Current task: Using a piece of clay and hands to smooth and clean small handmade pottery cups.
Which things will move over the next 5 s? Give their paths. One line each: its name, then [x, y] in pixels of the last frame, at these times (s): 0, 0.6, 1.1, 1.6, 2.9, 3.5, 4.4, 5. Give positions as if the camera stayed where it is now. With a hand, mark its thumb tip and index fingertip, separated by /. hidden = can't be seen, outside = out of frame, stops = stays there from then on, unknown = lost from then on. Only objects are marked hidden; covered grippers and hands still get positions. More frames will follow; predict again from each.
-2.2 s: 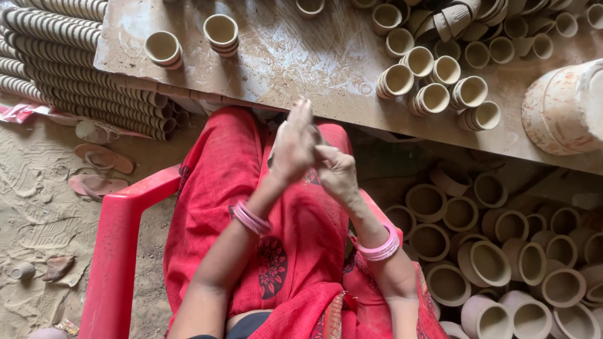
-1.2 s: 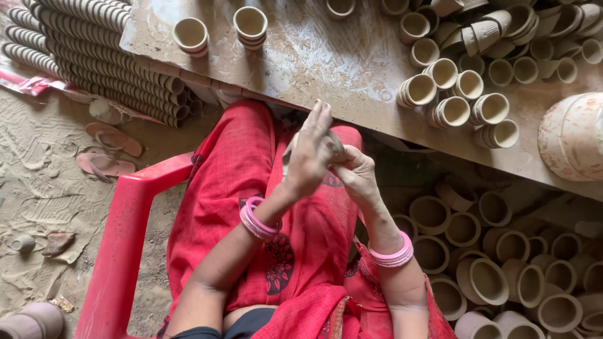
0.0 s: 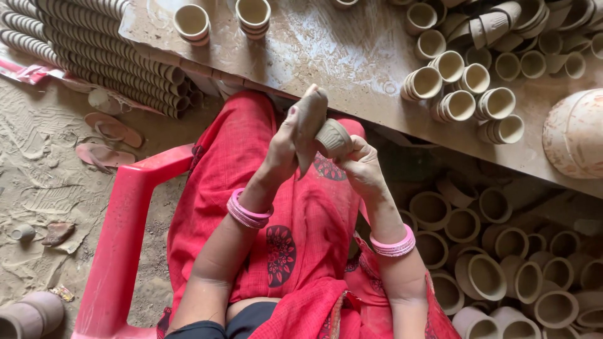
small patterned clay cup: [333, 138] [334, 138] [334, 143] [333, 148] [326, 150] [322, 152] [328, 144] [331, 162]
flat grey smoothing sheet: [310, 127] [312, 131] [307, 149] hidden [317, 126] [314, 133] [310, 145] [322, 158]
left hand: [296, 109]/[317, 90] [316, 131]/[326, 99] [349, 149]/[349, 117] [329, 130]/[330, 107] [310, 123]/[325, 112] [324, 132]/[323, 105] [300, 125]/[326, 114] [331, 138]/[330, 121]
right hand: [334, 159]/[337, 149] [333, 159]/[335, 146] [336, 157]/[335, 145] [331, 163]/[327, 152] [328, 166]/[326, 154] [326, 169]/[321, 158] [349, 143]/[344, 132] [333, 157]/[333, 159]

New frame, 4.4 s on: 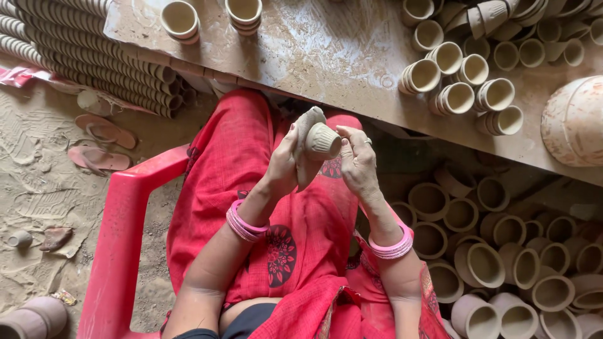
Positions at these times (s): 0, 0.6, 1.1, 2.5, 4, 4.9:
small patterned clay cup: [323, 141] [327, 159] hidden [354, 168] [333, 162] [319, 182]
flat grey smoothing sheet: [305, 143] [317, 156] [310, 148] [320, 166] [334, 163] [310, 166]
left hand: [293, 123]/[320, 111] [325, 136]/[325, 117] [351, 204]/[378, 200] [325, 129]/[343, 126] [340, 160]/[346, 129] [326, 138]/[333, 123]
right hand: [345, 140]/[339, 128] [329, 155]/[329, 156] [359, 213]/[351, 190] [343, 150]/[337, 148] [323, 164]/[319, 162] [318, 174]/[321, 171]

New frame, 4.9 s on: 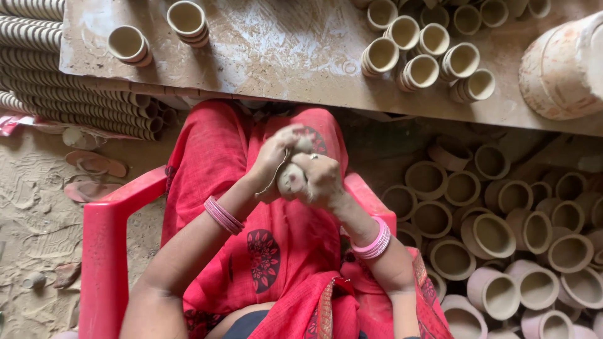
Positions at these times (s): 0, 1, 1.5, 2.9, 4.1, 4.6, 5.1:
small patterned clay cup: [294, 179] [322, 160] [323, 150] [317, 160] [320, 160] [315, 168] [317, 161]
flat grey smoothing sheet: [285, 165] [278, 159] [311, 139] [270, 145] [275, 162] [294, 187] [307, 178]
left hand: [294, 133]/[301, 117] [262, 138]/[273, 128] [302, 169]/[309, 142] [308, 178]/[320, 165] [313, 181]/[321, 167] [321, 193]/[328, 172] [321, 182]/[325, 162]
right hand: [291, 172]/[296, 167] [336, 136]/[308, 153] [335, 132]/[311, 135] [317, 144]/[310, 146] [330, 143]/[313, 150] [322, 145]/[312, 154] [328, 142]/[311, 146]

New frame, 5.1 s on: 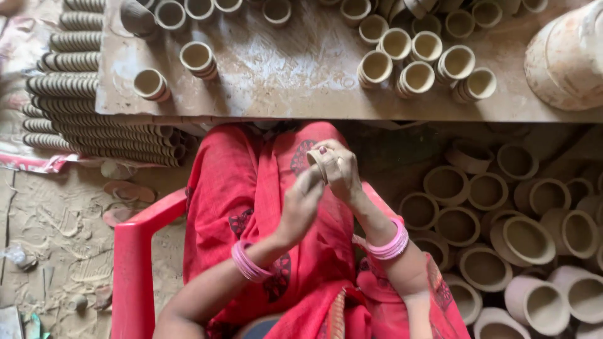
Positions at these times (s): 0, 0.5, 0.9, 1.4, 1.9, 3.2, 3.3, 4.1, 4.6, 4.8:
small patterned clay cup: [320, 164] [324, 161] [342, 149] [339, 153] [316, 181] [318, 179] [309, 180] [302, 191] [329, 166] [330, 155]
flat grey smoothing sheet: [309, 179] [274, 130] [322, 182] [284, 163] [283, 188] [311, 185] [304, 199] [292, 192] [285, 173] [285, 173]
left hand: [322, 183]/[326, 164] [304, 171]/[323, 162] [320, 177]/[336, 157] [287, 163]/[287, 129] [319, 227]/[344, 210] [310, 164]/[314, 148] [308, 164]/[312, 147] [304, 146]/[318, 142] [270, 142]/[282, 134] [270, 144]/[281, 135]
right hand: [329, 146]/[314, 151] [319, 155]/[317, 149] [345, 144]/[337, 141] [354, 130]/[325, 145] [318, 166]/[306, 167] [310, 171]/[311, 171] [308, 168]/[312, 167] [304, 178]/[307, 180] [340, 143]/[315, 162] [349, 135]/[320, 148]

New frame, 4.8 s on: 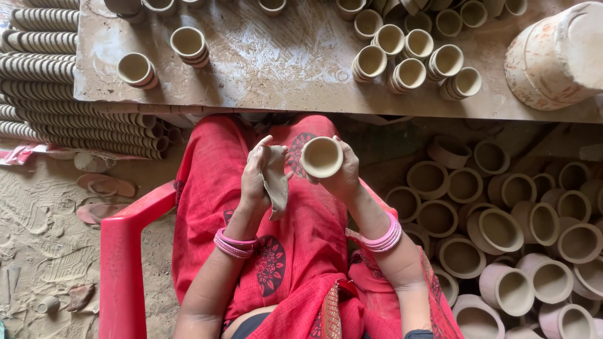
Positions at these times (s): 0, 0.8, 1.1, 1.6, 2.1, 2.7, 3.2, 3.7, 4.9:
small patterned clay cup: [321, 157] [318, 141] [294, 157] hidden hidden [289, 154] [305, 151] [299, 153] [297, 151]
flat grey smoothing sheet: [275, 177] [274, 177] [276, 177] [273, 168] [271, 158] [262, 128] [267, 162] hidden [252, 142]
left hand: [259, 148]/[269, 138] [257, 152]/[268, 136] [264, 149]/[270, 130] [285, 157]/[282, 134] [302, 147]/[298, 121] [258, 126]/[269, 111] [291, 146]/[279, 117] [280, 133]/[274, 105] [285, 137]/[277, 107]
right hand: [339, 136]/[311, 151] [342, 130]/[317, 121] [315, 151]/[305, 149] [296, 171]/[289, 161] [311, 164]/[307, 157] [296, 170]/[292, 160] [304, 166]/[301, 162] [299, 169]/[296, 163] [301, 165]/[297, 159]

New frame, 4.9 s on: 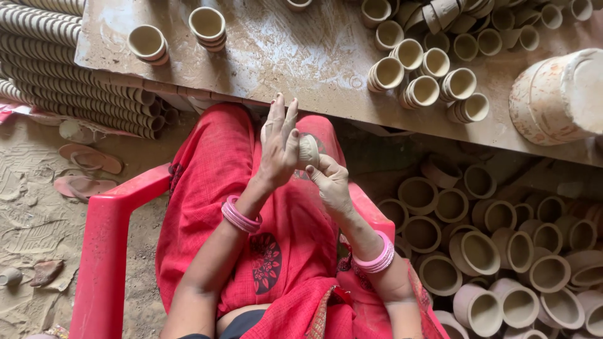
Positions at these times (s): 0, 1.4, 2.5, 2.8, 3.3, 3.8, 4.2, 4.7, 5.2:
small patterned clay cup: [307, 151] [308, 154] [334, 163] [336, 168] [334, 162] [335, 160] [329, 159] [323, 164] [341, 160]
flat grey smoothing sheet: [267, 137] [293, 168] [291, 166] [308, 189] [312, 182] [296, 174] [306, 167] [278, 146] [333, 178]
left hand: [300, 136]/[297, 105] [278, 139]/[300, 123] [329, 192]/[338, 166] [330, 205]/[337, 183] [332, 191]/[336, 170] [324, 187]/[333, 171] [333, 183]/[339, 172] [314, 182]/[327, 169] [342, 184]/[350, 164]
right hand: [309, 165]/[305, 159] [327, 150]/[321, 139] [341, 158]/[328, 152] [346, 162]/[331, 150] [337, 155]/[329, 148] [348, 144]/[326, 149] [344, 145]/[325, 158] [335, 148]/[317, 152] [361, 147]/[337, 148]

